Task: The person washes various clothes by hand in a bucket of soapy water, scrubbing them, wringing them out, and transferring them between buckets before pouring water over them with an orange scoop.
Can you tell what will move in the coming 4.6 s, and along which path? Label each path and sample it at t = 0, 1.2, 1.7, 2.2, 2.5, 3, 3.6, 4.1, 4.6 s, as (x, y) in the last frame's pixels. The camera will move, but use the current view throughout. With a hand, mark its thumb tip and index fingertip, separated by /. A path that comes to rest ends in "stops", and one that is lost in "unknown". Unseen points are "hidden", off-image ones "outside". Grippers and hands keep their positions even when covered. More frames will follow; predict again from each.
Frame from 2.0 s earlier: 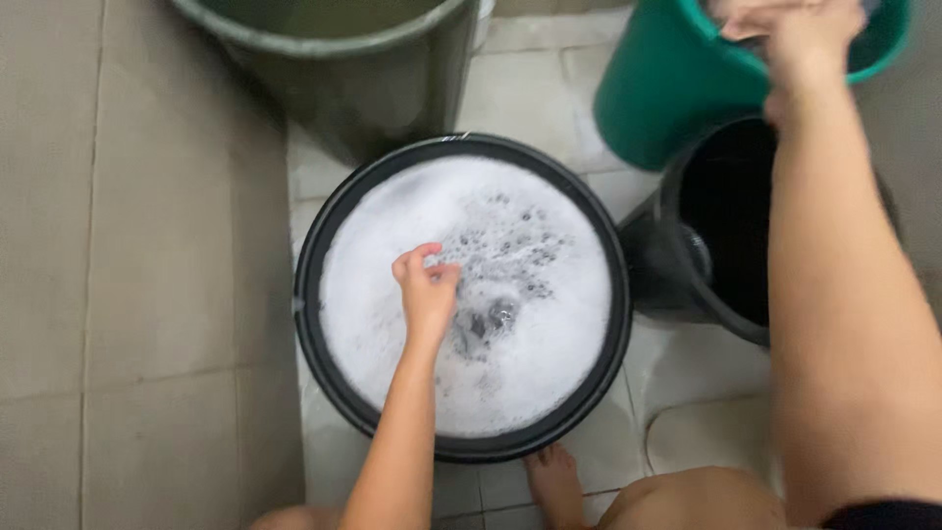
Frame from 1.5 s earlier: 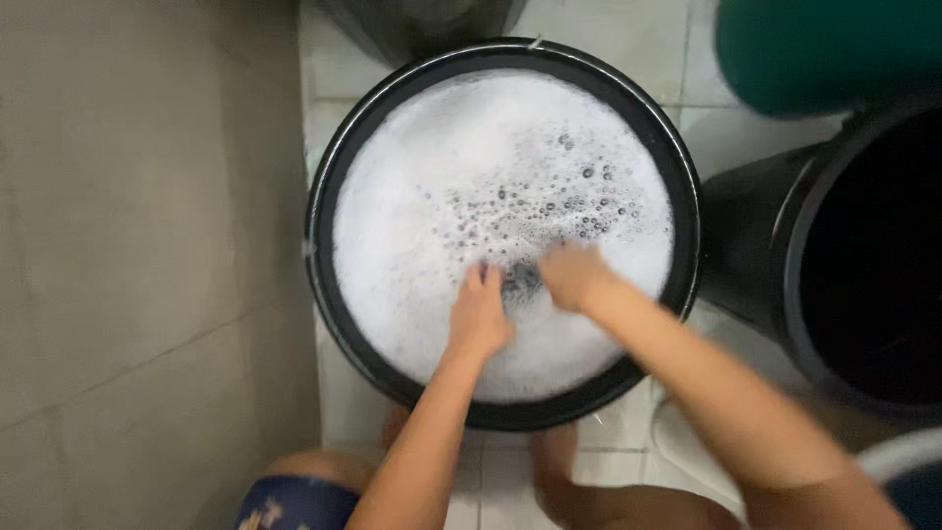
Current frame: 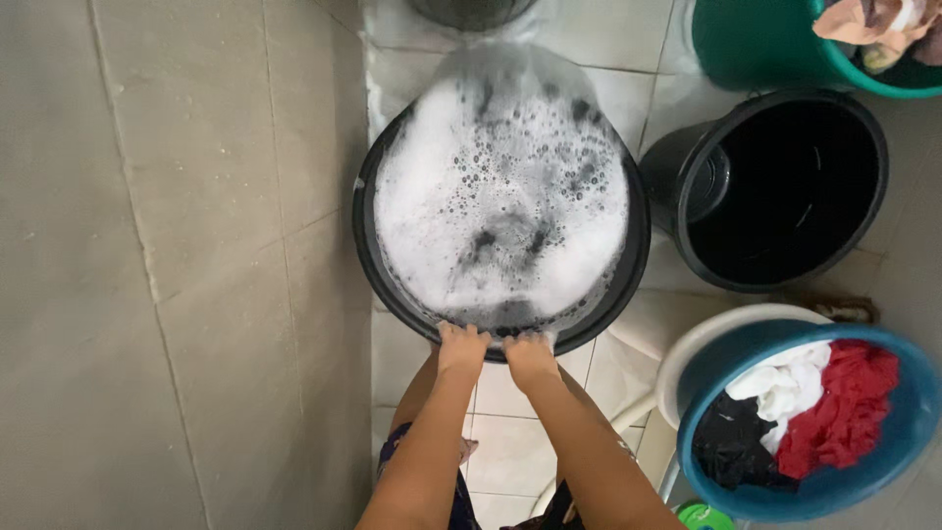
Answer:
wide black wash basin: (500, 213) (519, 197) (528, 185) (538, 191) (554, 190) (557, 171) (515, 193) (513, 220) (505, 200)
left hand: (477, 348)/(480, 341) (483, 316)/(491, 301) (485, 301)/(499, 274) (507, 238)/(513, 231) (536, 199)/(553, 161) (574, 203)/(550, 183) (545, 220)/(524, 180) (549, 223)/(533, 196) (532, 224)/(505, 194)
right hand: (516, 355)/(513, 346) (528, 326)/(523, 316) (539, 304)/(529, 298) (559, 261)/(545, 251) (582, 235)/(567, 217) (586, 260)/(599, 219) (720, 402)/(736, 381) outside outside

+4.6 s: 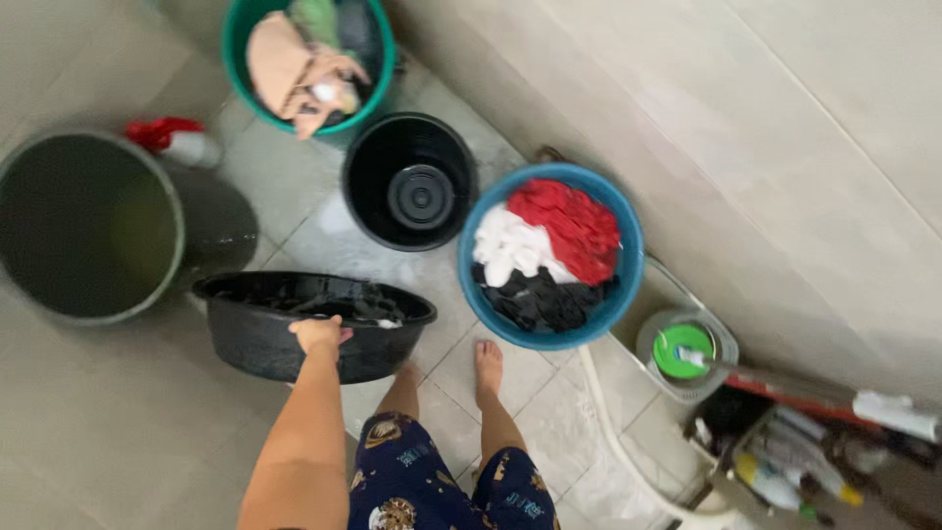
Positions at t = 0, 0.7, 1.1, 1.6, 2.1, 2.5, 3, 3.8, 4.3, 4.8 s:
wide black wash basin: (312, 324) (322, 321) (326, 312) (336, 302) (343, 301) (342, 296) stops
orange water scoop: (865, 322) (447, 80) outside outside outside outside outside outside stops
left hand: (339, 315)/(309, 321) (349, 308)/(326, 314) (357, 302)/(335, 312) (359, 295)/(338, 307) (357, 293)/(340, 307) (363, 286)/(346, 300) (361, 281)/(343, 296) stops
right hand: (719, 403)/(736, 395) (470, 194)/(477, 171) outside outside outside (367, 30)/outside (390, 46)/(406, 57) (378, 33)/(393, 46) stops

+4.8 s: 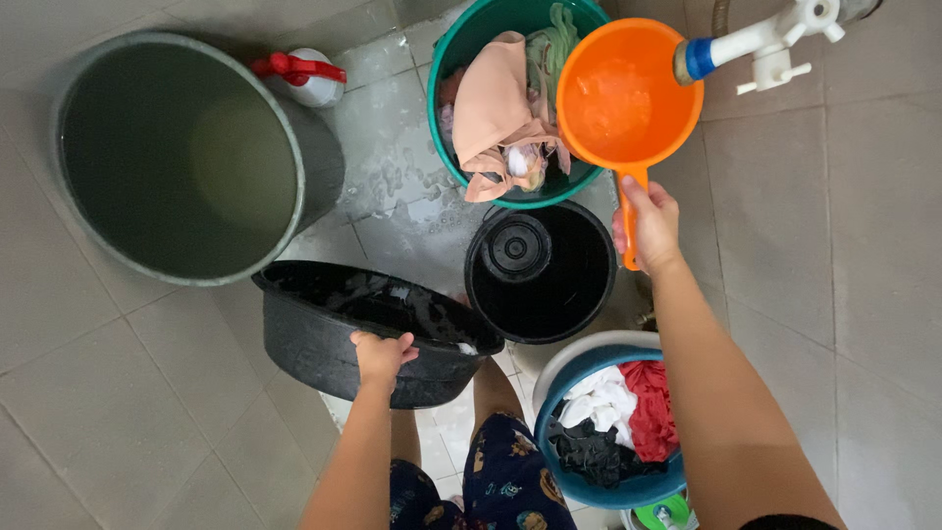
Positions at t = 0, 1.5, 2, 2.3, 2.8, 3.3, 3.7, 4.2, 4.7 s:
wide black wash basin: (375, 333) (374, 332) (373, 324) (344, 312) (281, 301) (250, 284) (251, 308) (294, 323) (323, 327)
orange water scoop: (630, 96) (622, 97) (646, 86) (685, 64) (571, 120) (289, 325) (398, 236) (635, 116) (635, 115)
left hand: (405, 337)/(373, 334) (408, 336)/(379, 334) (401, 335)/(372, 330) (347, 349)/(325, 339) (269, 353)/(264, 357) (267, 357)/(230, 356) (270, 362)/(247, 358) (339, 325)/(319, 335) (352, 317)/(333, 329)
right hand: (627, 177)/(625, 193) (624, 177)/(621, 192) (650, 175)/(643, 180) (698, 161)/(683, 164) (611, 206)/(609, 214) (352, 421)/(354, 383) (455, 328)/(454, 315) (636, 208)/(625, 205) (641, 208)/(634, 207)

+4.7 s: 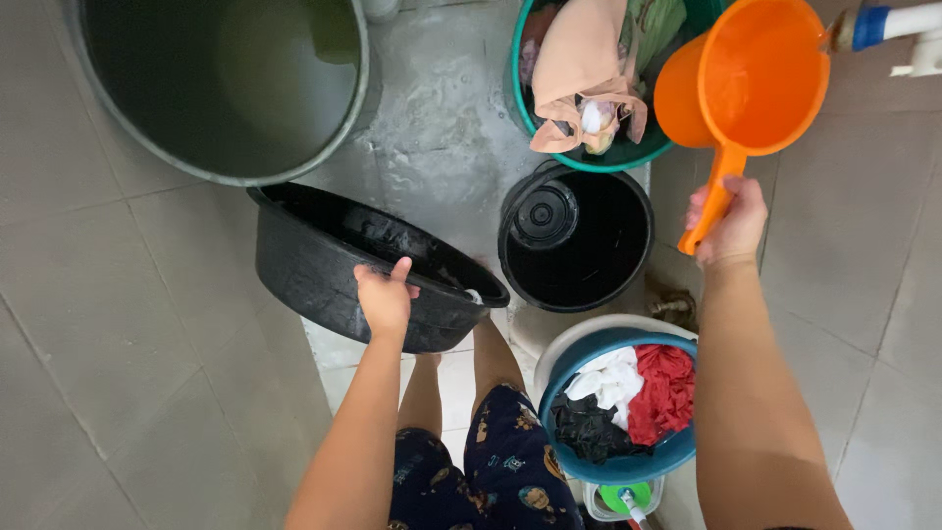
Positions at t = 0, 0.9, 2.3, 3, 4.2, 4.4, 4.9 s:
wide black wash basin: (375, 266) (378, 268) (343, 265) (304, 266) (301, 266) (294, 270) (354, 289)
orange water scoop: (748, 81) (750, 76) (745, 74) (394, 210) (353, 206) (518, 155) (745, 97)
left hand: (407, 260)/(384, 270) (409, 263)/(385, 273) (328, 326)/(312, 327) (286, 317)/(267, 312) (286, 331)/(270, 325) (298, 325)/(281, 319) (409, 324)/(390, 316)
right hand: (734, 180)/(722, 180) (739, 176)/(726, 177) (778, 166)/(757, 158) (414, 285)/(420, 277) (403, 298)/(401, 282) (552, 259)/(542, 251) (728, 200)/(715, 195)

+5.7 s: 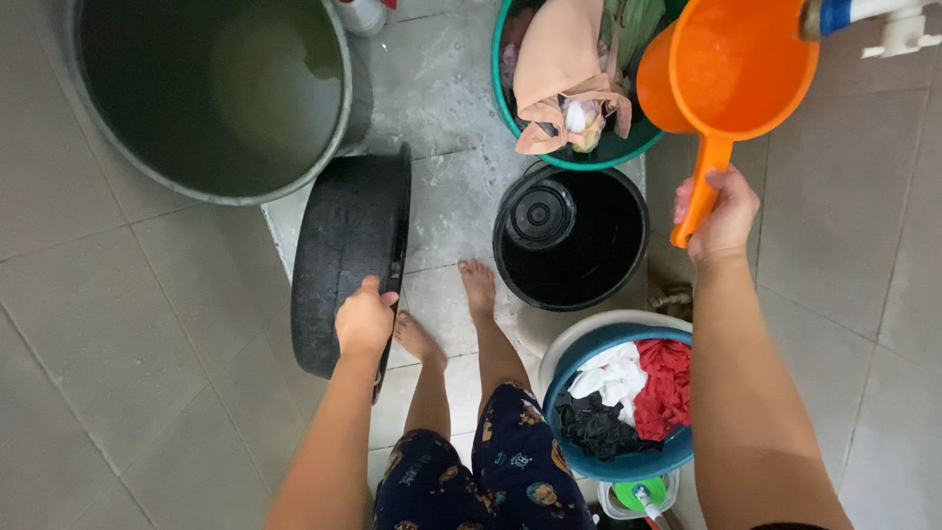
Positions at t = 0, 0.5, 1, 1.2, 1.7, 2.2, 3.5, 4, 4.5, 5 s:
wide black wash basin: (353, 265) (351, 264) (349, 262) (347, 260) (400, 225) (402, 170) (390, 169) (381, 171) (358, 248) (374, 270)
orange water scoop: (732, 65) (731, 66) (728, 69) (729, 70) (796, 62) (762, 60) (503, 249) (440, 263) (641, 117) (716, 86)
left hand: (386, 300)/(377, 286) (381, 297)/(373, 281) (377, 298)/(371, 281) (379, 296)/(372, 279) (348, 287)/(345, 270) (354, 263)/(348, 255) (328, 277)/(333, 258) (342, 276)/(341, 264) (380, 295)/(367, 289) (423, 292)/(405, 281)
right hand: (718, 175)/(703, 158) (717, 176)/(701, 160) (714, 180)/(697, 163) (716, 179)/(700, 166) (782, 178)/(767, 170) (799, 182)/(782, 178) (523, 341)/(529, 322) (463, 353)/(474, 329) (641, 240)/(630, 229) (698, 194)/(687, 184)

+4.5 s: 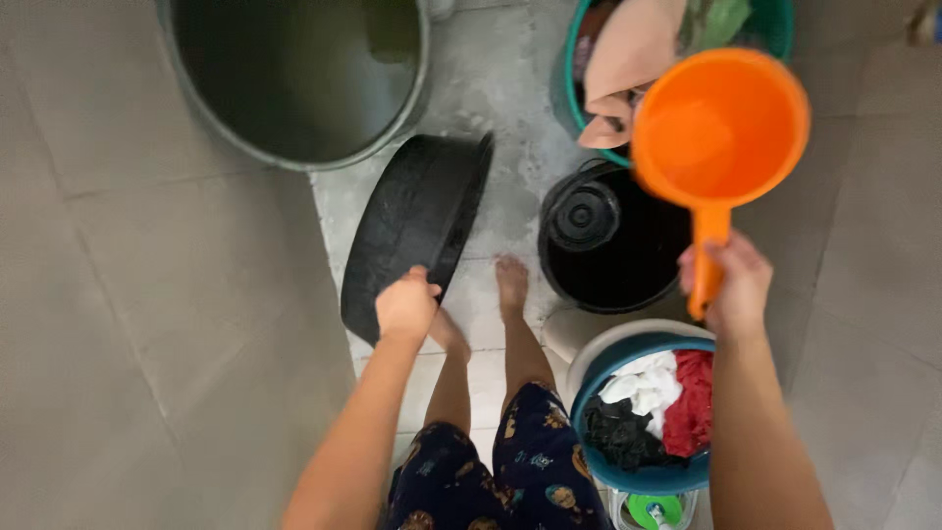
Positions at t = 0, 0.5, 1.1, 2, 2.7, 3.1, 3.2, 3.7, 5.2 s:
wide black wash basin: (417, 238) (430, 261) (443, 252) (440, 256) (453, 253) (459, 247) (455, 248) (443, 254) (431, 229)
orange water scoop: (720, 130) (795, 106) (818, 115) (814, 116) (837, 112) (842, 108) (843, 107) (850, 103) (577, 225)
left hand: (433, 286)/(421, 279) (476, 287)/(457, 275) (475, 280)/(460, 272) (462, 283)/(448, 273) (406, 301)/(397, 287) (428, 294)/(416, 286) (426, 291)/(416, 284) (421, 283)/(410, 281) (381, 245)/(373, 244)
right hand: (709, 249)/(697, 238) (767, 209)/(754, 199) (789, 219)/(772, 203) (787, 220)/(771, 205) (806, 220)/(790, 205) (812, 209)/(794, 190) (814, 208)/(796, 189) (844, 210)/(817, 197) (560, 302)/(571, 286)

